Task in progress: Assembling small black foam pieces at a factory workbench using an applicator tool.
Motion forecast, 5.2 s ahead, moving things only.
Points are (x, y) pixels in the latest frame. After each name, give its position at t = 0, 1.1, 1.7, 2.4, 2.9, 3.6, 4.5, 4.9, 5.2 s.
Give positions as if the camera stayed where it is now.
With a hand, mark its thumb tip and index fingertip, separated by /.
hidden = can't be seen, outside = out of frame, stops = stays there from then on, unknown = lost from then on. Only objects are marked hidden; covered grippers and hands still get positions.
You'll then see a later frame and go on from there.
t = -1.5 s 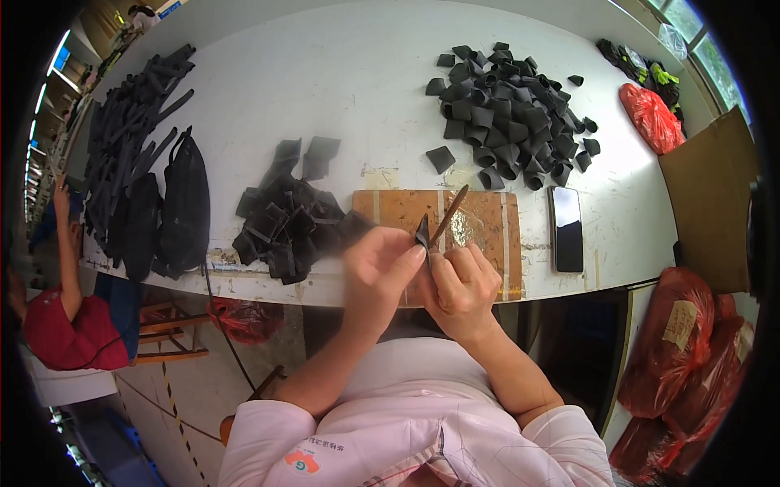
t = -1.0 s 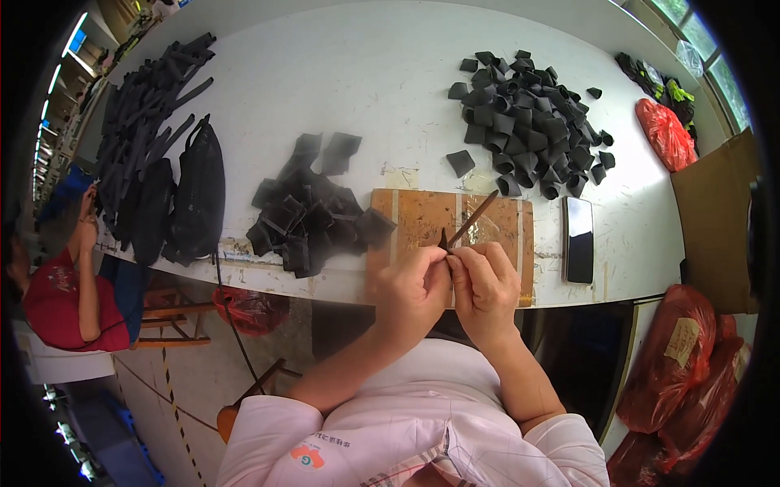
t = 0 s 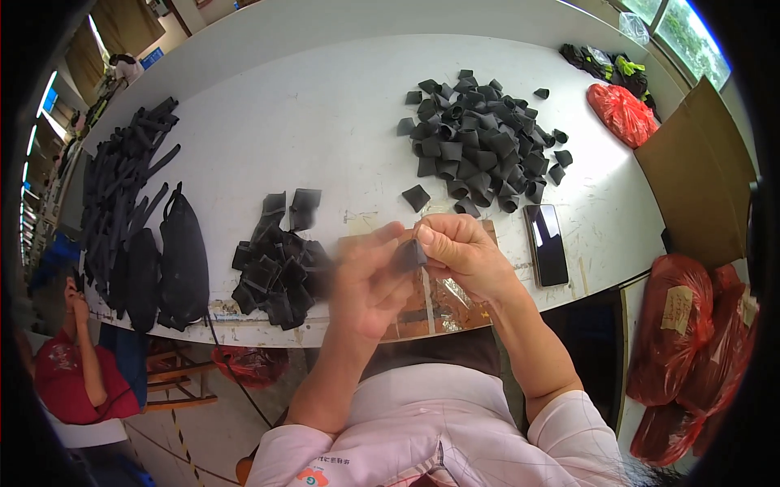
small black foam sleeve: hidden hidden hidden (404, 313) (409, 300) (415, 293) (411, 249) (403, 243) (401, 251)
left hand: (385, 240)/(400, 221) (373, 242)/(379, 232) (363, 255)/(343, 263) (366, 290)/(365, 291) (403, 311)/(398, 307) (400, 296)/(394, 288) (391, 244)/(387, 218) (366, 226)/(371, 230) (363, 241)/(372, 242)
right hand: (419, 222)/(419, 256) (425, 261)/(428, 249) (476, 197)/(457, 220) (400, 296)/(390, 289) (413, 285)/(406, 281) (423, 291)/(424, 287) (424, 228)/(424, 248) (407, 263)/(422, 237) (414, 260)/(419, 245)

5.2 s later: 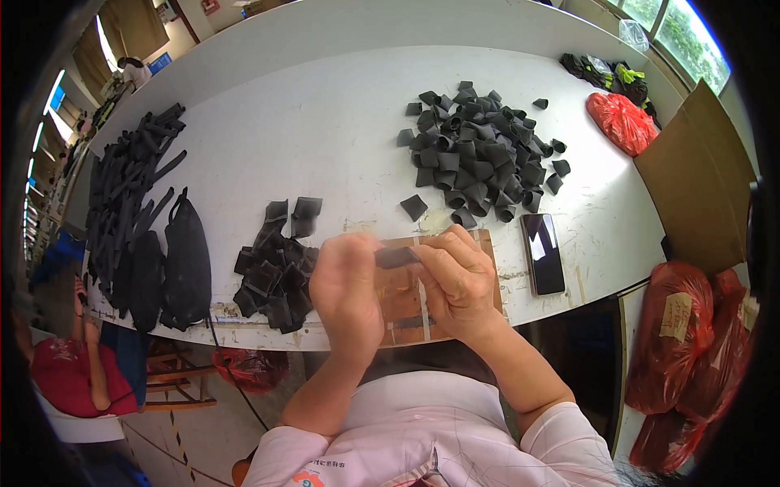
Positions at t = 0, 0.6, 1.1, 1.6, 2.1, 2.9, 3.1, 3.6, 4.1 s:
small black foam sleeve: (395, 257) (415, 238) (422, 283) (420, 291) hidden hidden hidden hidden hidden
small black foam sleeve: (303, 225) (303, 225) (303, 225) (303, 225) (297, 226) (398, 318) (406, 331) (401, 313) (399, 303)
left hand: (358, 246)/(367, 248) (383, 263)/(369, 237) (409, 295)/(401, 288) (410, 303)/(402, 303) (303, 225)/(294, 224) (380, 322)/(382, 304) (390, 323)/(395, 322) (393, 320)/(392, 318) (387, 306)/(378, 293)
right hand: (408, 267)/(412, 252) (432, 252)/(438, 255) (436, 293)/(431, 304) (434, 308)/(433, 296) (510, 156)/(506, 156) (406, 304)/(400, 311) (408, 314)/(405, 320) (407, 322)/(418, 307) (412, 309)/(412, 299)

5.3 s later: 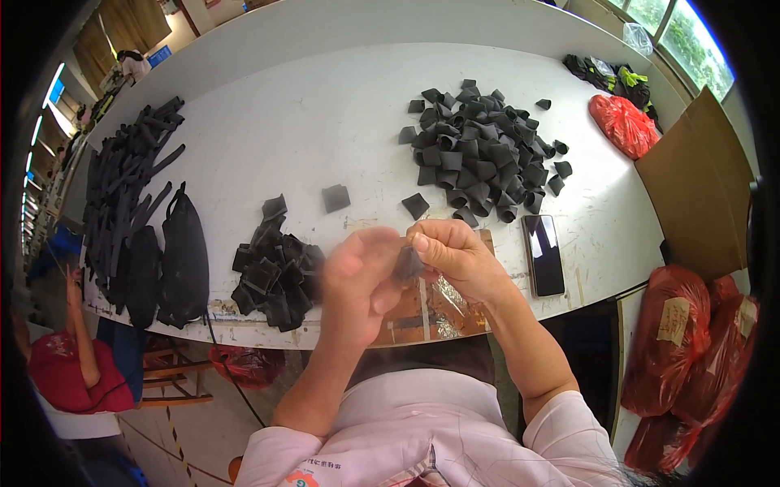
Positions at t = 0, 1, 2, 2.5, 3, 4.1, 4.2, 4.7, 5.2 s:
small black foam sleeve: (409, 261) (401, 255) (423, 284) (418, 284) hidden hidden hidden hidden hidden
small black foam sleeve: (335, 197) (335, 197) (335, 197) (335, 197) (333, 197) (415, 315) (410, 316) (421, 304) (440, 312)
heap of opened black foam sleeves: (480, 151) (480, 151) (480, 151) (480, 151) (480, 151) (495, 115) (482, 118) (496, 121) (496, 121)
left hand: (384, 251)/(390, 231) (397, 261)/(395, 236) (415, 297)/(411, 287) (413, 302)/(409, 302) (330, 197)/(319, 197) (404, 326)/(396, 316) (403, 326)/(393, 317) (406, 315)/(409, 305) (414, 312)/(419, 298)
right hand: (415, 238)/(411, 260) (415, 269)/(423, 256) (443, 283)/(430, 303) (430, 305)/(432, 288) (505, 174)/(505, 165) (469, 143)/(467, 132) (432, 178)/(429, 163) (462, 251)/(455, 265) (451, 295)/(434, 299)

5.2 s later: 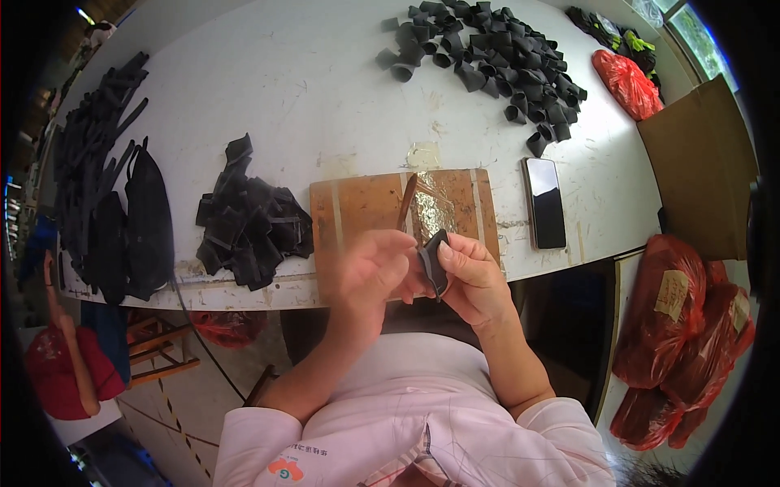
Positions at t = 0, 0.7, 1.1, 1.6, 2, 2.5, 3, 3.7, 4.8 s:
small black foam sleeve: (434, 263) (411, 246) (407, 254) (400, 205) (407, 197) (384, 205) (418, 208) (462, 92) (462, 92)
small black foam sleeve: hidden hidden hidden hidden hidden hidden hidden (270, 148) (399, 259)
left hand: (403, 263)/(409, 246) (396, 246)/(398, 243) (392, 250)/(389, 231) (371, 200)/(380, 178) (396, 190)/(395, 171) (339, 197)/(350, 196) (363, 207)/(362, 207) (276, 143)/(273, 140) (393, 260)/(389, 258)
right hand: (449, 243)/(428, 247) (417, 248)/(420, 241) (427, 237)/(419, 246) (409, 169)/(412, 206) (400, 225)/(421, 176) (396, 211)/(405, 191) (411, 201)/(419, 191) (416, 250)/(411, 261) (395, 275)/(407, 250)

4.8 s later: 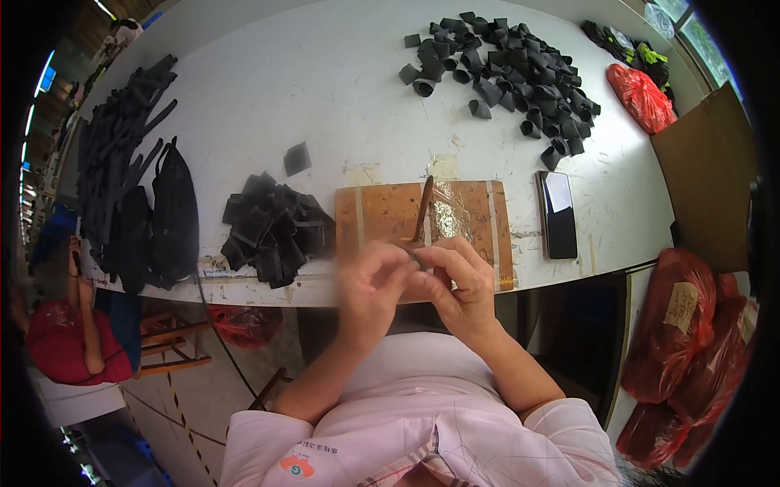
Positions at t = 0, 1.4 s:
small black foam sleeve: (416, 263) (431, 193)
left hand: (410, 263)/(407, 261) (406, 183)/(406, 148)
right hand: (412, 277)/(423, 254) (438, 203)/(454, 166)

